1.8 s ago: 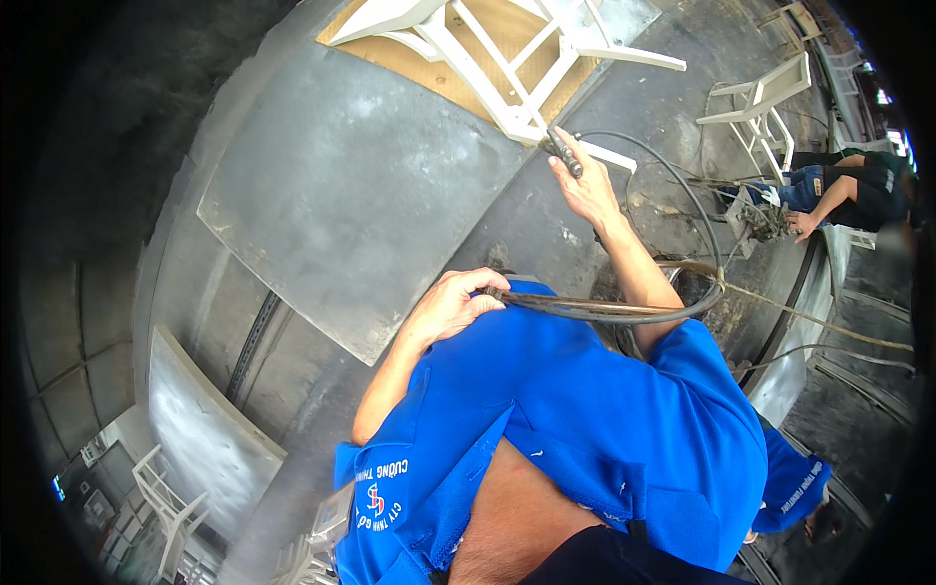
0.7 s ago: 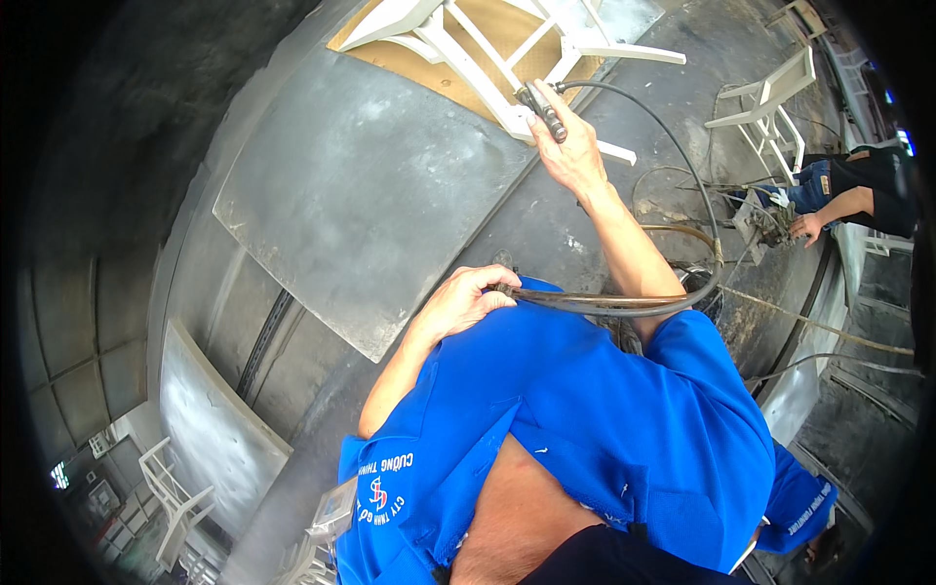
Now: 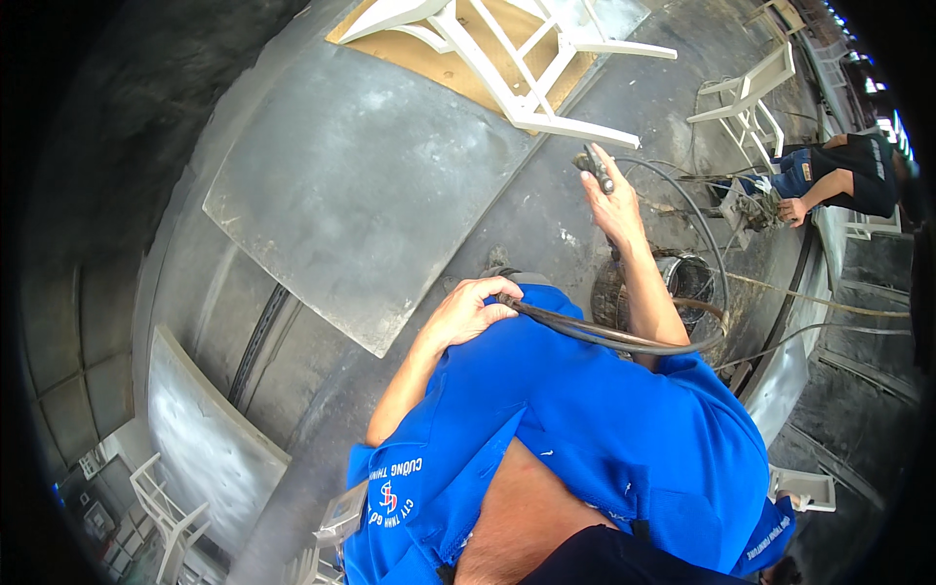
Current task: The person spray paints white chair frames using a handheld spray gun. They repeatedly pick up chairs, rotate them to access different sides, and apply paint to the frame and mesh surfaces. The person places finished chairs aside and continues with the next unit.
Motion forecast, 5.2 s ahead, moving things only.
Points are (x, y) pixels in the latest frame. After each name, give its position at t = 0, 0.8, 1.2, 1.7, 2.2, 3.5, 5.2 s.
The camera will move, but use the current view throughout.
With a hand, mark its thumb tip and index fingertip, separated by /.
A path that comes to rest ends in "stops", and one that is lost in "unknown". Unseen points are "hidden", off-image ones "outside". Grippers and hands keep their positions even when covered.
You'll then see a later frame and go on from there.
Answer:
spray gun with black hose: (597, 167) (666, 201) (714, 196) hidden hidden hidden hidden
white mesh-back chair frame: (475, 51) (475, 51) (475, 51) (475, 51) (475, 51) (480, 39) (472, 31)
left hand: (515, 313)/(518, 294) (711, 304)/(703, 303) (743, 267)/(736, 262) (609, 114)/(610, 105) outside outside outside
right hand: (583, 177)/(593, 148) (653, 217)/(659, 166) (688, 113)/(683, 84) (734, 87)/(724, 61) (710, 78)/(702, 58) (696, 69)/(691, 53) (682, 66)/(676, 49)

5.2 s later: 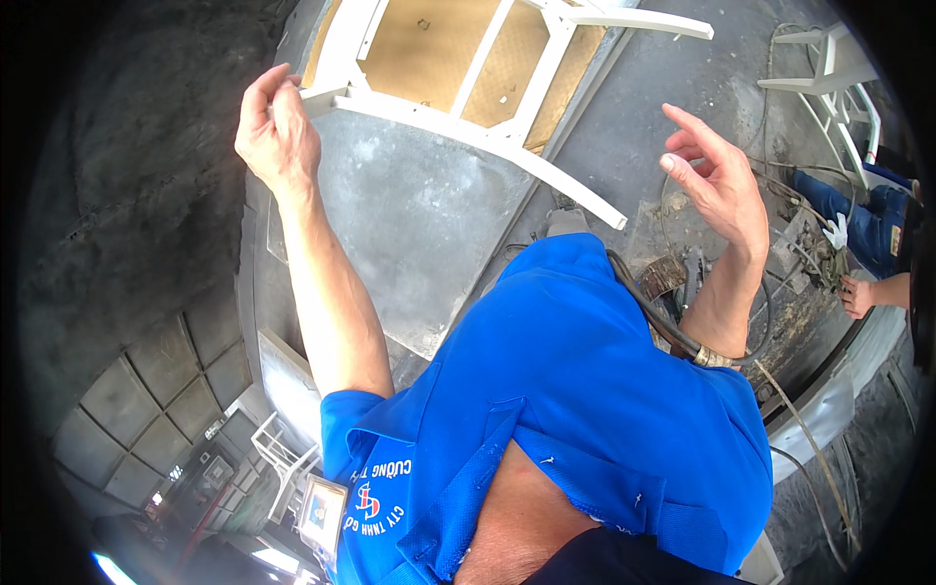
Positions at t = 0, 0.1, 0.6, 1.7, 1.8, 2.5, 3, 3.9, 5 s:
spray gun with black hose: hidden hidden hidden (426, 154) (418, 165) hidden hidden (489, 224) hidden
white mesh-back chair frame: (417, 70) (418, 71) (406, 45) (384, 61) (379, 62) (389, 42) (380, 4) (209, 246) (316, 228)
left hand: (283, 86)/(285, 67) (285, 82)/(287, 63) (312, 87)/(317, 67) (360, 117)/(382, 117) (351, 111)/(377, 105) (335, 86)/(347, 75) (202, 37)/(216, 35) (151, 324)/(136, 316) (385, 276)/(394, 276)
right hand: (662, 160)/(664, 108) (656, 160)/(655, 108) (594, 174)/(583, 112) (339, 111)/(331, 95) (340, 112)/(329, 95) (679, 130)/(661, 70) (767, 48)/(757, 15) (429, 263)/(420, 249) (547, 276)/(549, 228)

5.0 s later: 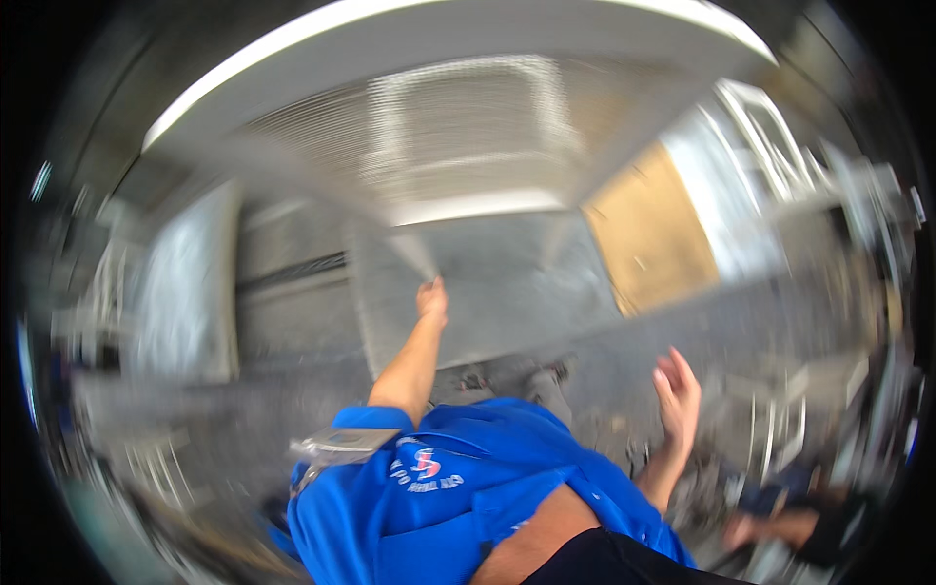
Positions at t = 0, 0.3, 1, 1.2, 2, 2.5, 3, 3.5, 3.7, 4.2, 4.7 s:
spray gun with black hose: hidden hidden (677, 487) (665, 472) (636, 507) (613, 532) (630, 487) (564, 448) (493, 479) (322, 492) (262, 444)
white mesh-back chair frame: (468, 183) (483, 151) stops
brown cardboard sheet: (651, 227) (651, 227) (646, 219) (643, 217) (659, 185) (607, 287) (565, 375) (405, 436) (306, 463) (150, 506) (125, 466)
left hand: (437, 275)/(433, 283) (557, 331)/(551, 334) (608, 304)/(604, 311) (606, 303)/(605, 308) (628, 251)/(618, 248) (477, 321)/(479, 306) (327, 394)/(338, 377) (213, 439)/(221, 423) (161, 460)/(167, 444) (117, 536)/(113, 522) unknown
right hand: (656, 376)/(671, 349) (679, 430)/(695, 414) (688, 479)/(698, 472) (691, 474)/(704, 467) (667, 449)/(689, 430) (533, 438)/(548, 403) (505, 428)/(508, 391) (421, 428)/(418, 391) (347, 443)/(341, 408) (267, 442)/(255, 411) (209, 401)/(201, 374)

